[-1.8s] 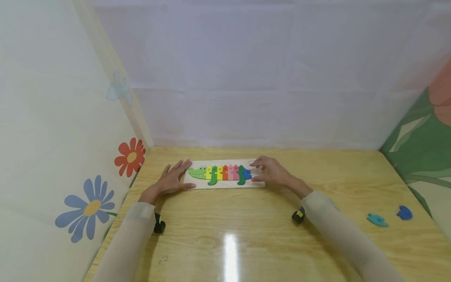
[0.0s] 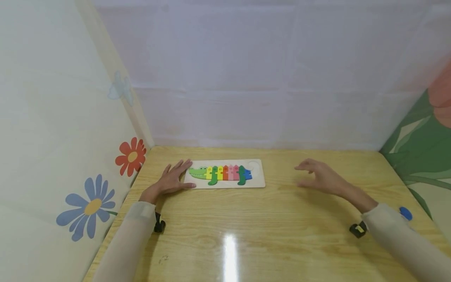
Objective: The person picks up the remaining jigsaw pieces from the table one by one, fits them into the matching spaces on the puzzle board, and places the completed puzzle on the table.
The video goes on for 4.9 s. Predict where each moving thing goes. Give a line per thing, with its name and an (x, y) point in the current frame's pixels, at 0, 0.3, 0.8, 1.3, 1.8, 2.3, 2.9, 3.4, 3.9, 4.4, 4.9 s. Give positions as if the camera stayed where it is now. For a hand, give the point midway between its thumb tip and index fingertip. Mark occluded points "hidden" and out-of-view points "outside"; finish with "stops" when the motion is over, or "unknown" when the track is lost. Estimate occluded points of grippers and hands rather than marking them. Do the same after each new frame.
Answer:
light blue jigsaw piece: (376, 221) (376, 221) (376, 221) (376, 221) (376, 221) (376, 221) (376, 221) (374, 220) (371, 218) (359, 208) (355, 206)
right hand: (288, 176) (296, 177) (309, 181) (325, 188) (339, 198) (350, 207) (356, 217) (358, 220) (356, 216) (346, 207) (342, 204)

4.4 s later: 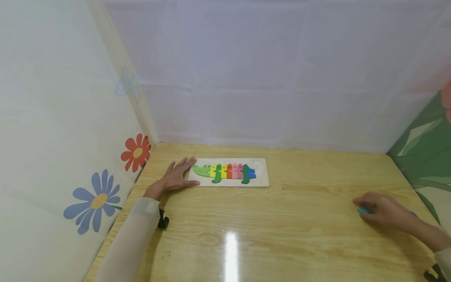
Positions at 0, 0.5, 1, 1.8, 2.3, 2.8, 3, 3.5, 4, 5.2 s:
light blue jigsaw piece: (364, 211) (360, 208) (361, 209) (357, 205) (347, 199) (338, 191) (335, 188) (325, 183) (316, 176) (296, 166)
right hand: (351, 209) (347, 206) (352, 210) (347, 207) (340, 201) (329, 192) (327, 190) (317, 185) (308, 177) (288, 167)

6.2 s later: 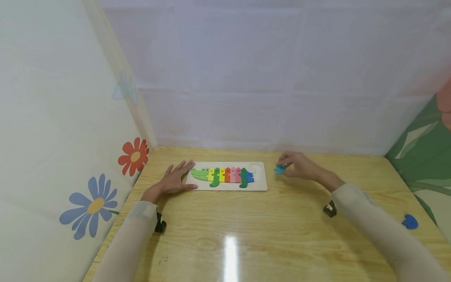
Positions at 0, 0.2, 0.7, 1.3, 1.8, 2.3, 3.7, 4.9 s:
light blue jigsaw piece: (280, 169) (278, 170) (271, 171) (264, 173) (261, 175) stops
right hand: (272, 170) (269, 170) (263, 171) (256, 173) (252, 175) (250, 175) (249, 176) (260, 174)

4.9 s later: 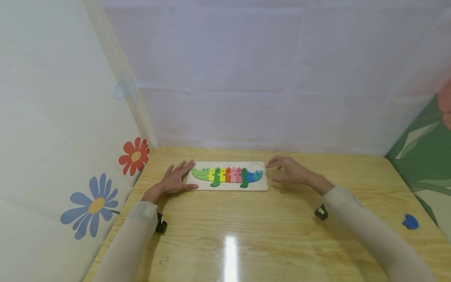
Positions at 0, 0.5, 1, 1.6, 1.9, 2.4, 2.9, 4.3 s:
right hand: (261, 174) (268, 176) (280, 178) (296, 181) (305, 183) (319, 185) (334, 186) (369, 196)

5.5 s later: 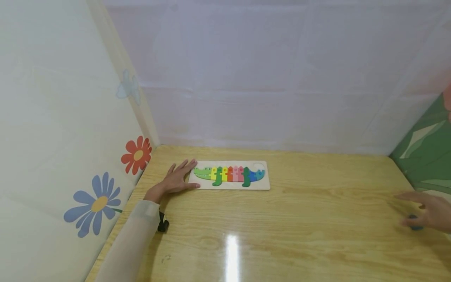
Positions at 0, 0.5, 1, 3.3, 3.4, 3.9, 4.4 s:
dark blue jigsaw piece: (415, 222) (415, 222) (415, 222) hidden (413, 223) (411, 222) (406, 219)
right hand: (390, 211) (398, 216) unknown

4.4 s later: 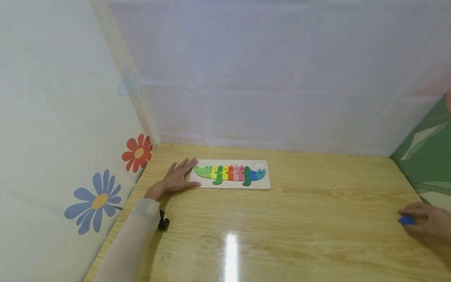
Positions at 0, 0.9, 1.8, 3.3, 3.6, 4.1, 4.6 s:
dark blue jigsaw piece: (407, 220) (391, 207) (371, 194) (340, 181) (332, 180) (321, 179) (311, 175)
right hand: (396, 220) (383, 208) (362, 195) (329, 183) (321, 181) (311, 180) (301, 176)

